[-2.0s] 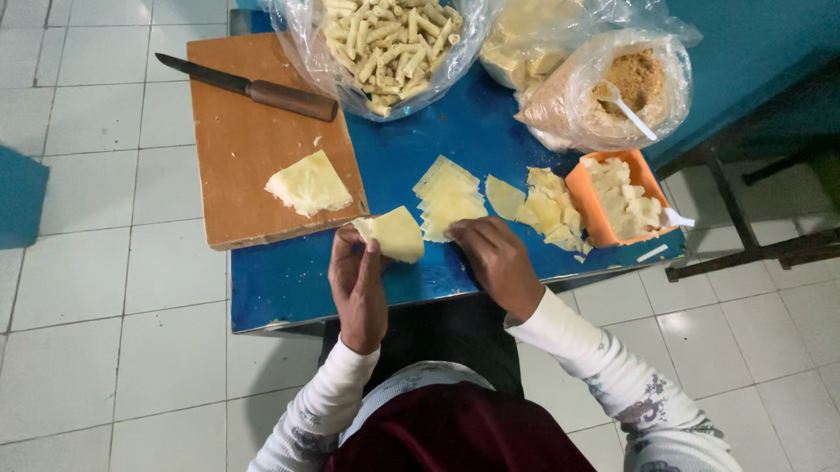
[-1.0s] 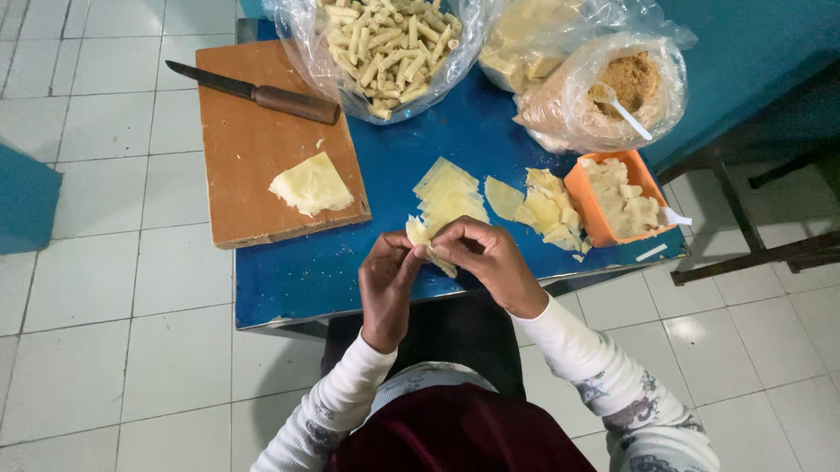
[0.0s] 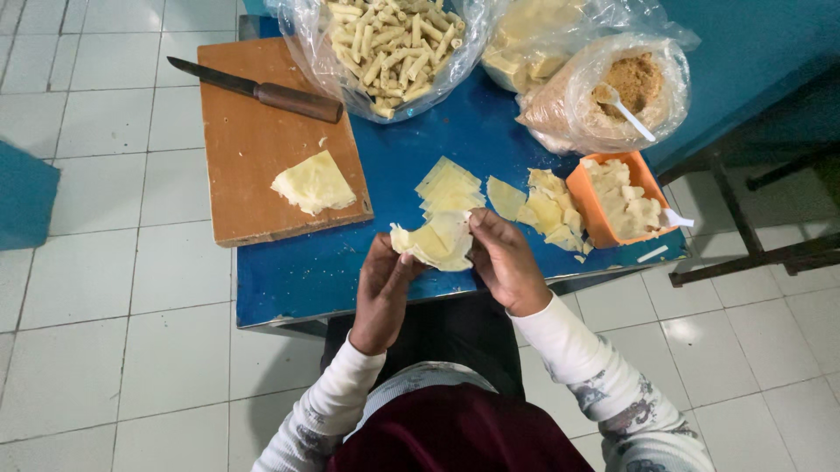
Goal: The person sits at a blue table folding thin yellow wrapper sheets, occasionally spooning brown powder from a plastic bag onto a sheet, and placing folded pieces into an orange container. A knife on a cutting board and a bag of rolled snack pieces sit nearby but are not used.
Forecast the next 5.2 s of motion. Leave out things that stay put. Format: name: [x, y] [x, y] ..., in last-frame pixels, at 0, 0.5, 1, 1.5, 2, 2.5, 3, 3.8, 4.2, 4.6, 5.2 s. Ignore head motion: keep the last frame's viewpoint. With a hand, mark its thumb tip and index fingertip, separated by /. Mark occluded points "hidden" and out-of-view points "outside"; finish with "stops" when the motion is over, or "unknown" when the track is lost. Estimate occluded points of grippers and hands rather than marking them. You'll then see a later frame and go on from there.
small stack of yellow wrapper sheets: [420, 244] [382, 240] [388, 244] [416, 247] [430, 259] [369, 229] [321, 179] [329, 183] [317, 184] stops
thin yellow wrapper sheet: [450, 236] [455, 217] [458, 232] [456, 217] [456, 217] hidden hidden hidden hidden hidden hidden
left hand: [408, 251]/[414, 244] [364, 254]/[366, 240] [372, 255]/[377, 247] [420, 264]/[412, 265] [411, 260]/[409, 256] [350, 241]/[342, 236] [322, 174]/[286, 145] [336, 201]/[320, 168] [355, 222]/[345, 199] [376, 242]/[373, 221] [454, 290]/[448, 244]
right hand: [477, 219]/[466, 221] [477, 221]/[478, 216] [460, 258]/[457, 243] [432, 261]/[435, 253] [466, 233]/[467, 243] [475, 242]/[471, 239] [462, 269]/[456, 263] [588, 243]/[620, 214] [588, 233]/[612, 221] [584, 230]/[618, 216] [494, 249]/[466, 220]

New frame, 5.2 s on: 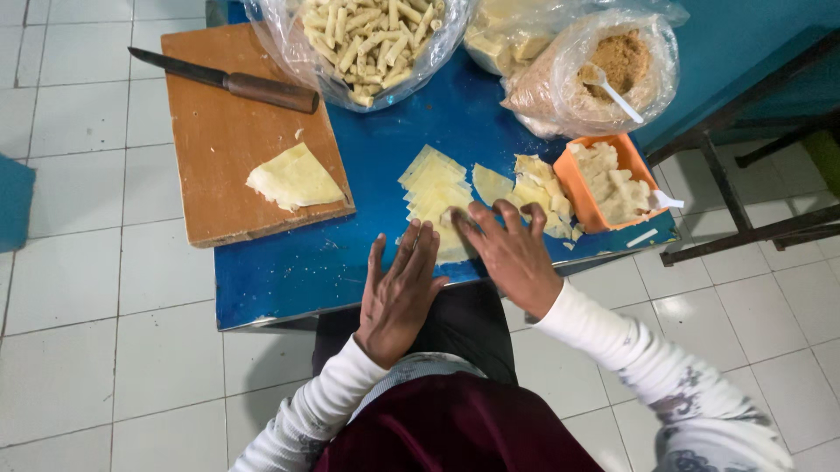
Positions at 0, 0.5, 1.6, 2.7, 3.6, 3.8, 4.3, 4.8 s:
left hand: [444, 280]/[436, 234] [442, 277]/[434, 238] [440, 261]/[421, 227] [450, 260]/[425, 223] [452, 261]/[425, 225] [451, 261]/[425, 226] [440, 262]/[418, 224] [440, 260]/[417, 224]
right hand: [483, 237]/[454, 209] [491, 228]/[438, 215] [489, 201]/[448, 172] [464, 178]/[420, 158] [481, 150]/[437, 128] [565, 173]/[523, 135] [631, 273]/[622, 206] [633, 282]/[625, 222]

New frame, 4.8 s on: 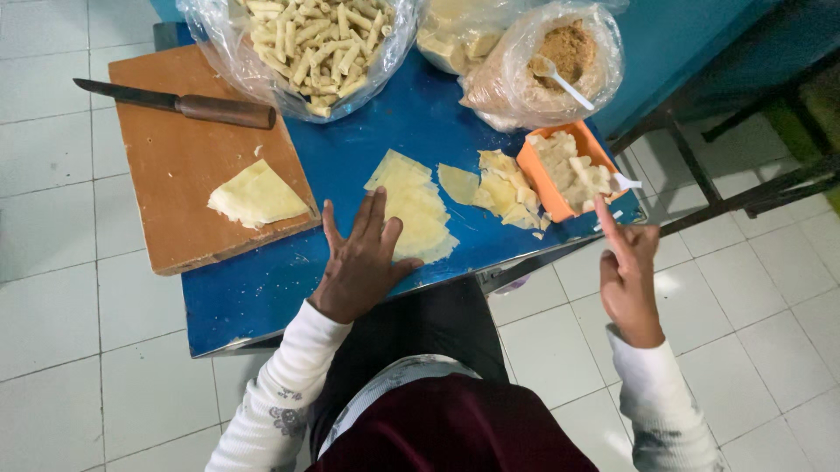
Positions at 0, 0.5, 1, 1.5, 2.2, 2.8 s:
white plastic spoon: [563, 84] [563, 84] [563, 84] [561, 82] [555, 107] [449, 242]
left hand: [418, 262]/[392, 229] [416, 264]/[390, 228] [417, 264]/[389, 229] [400, 250]/[388, 229] [398, 254]/[387, 249] [396, 252]/[387, 254]
right hand: [609, 264]/[594, 207] [591, 262]/[576, 219] [568, 274]/[555, 227] [572, 93]/[573, 84] [588, 133]/[581, 125] [493, 254]/[479, 242]

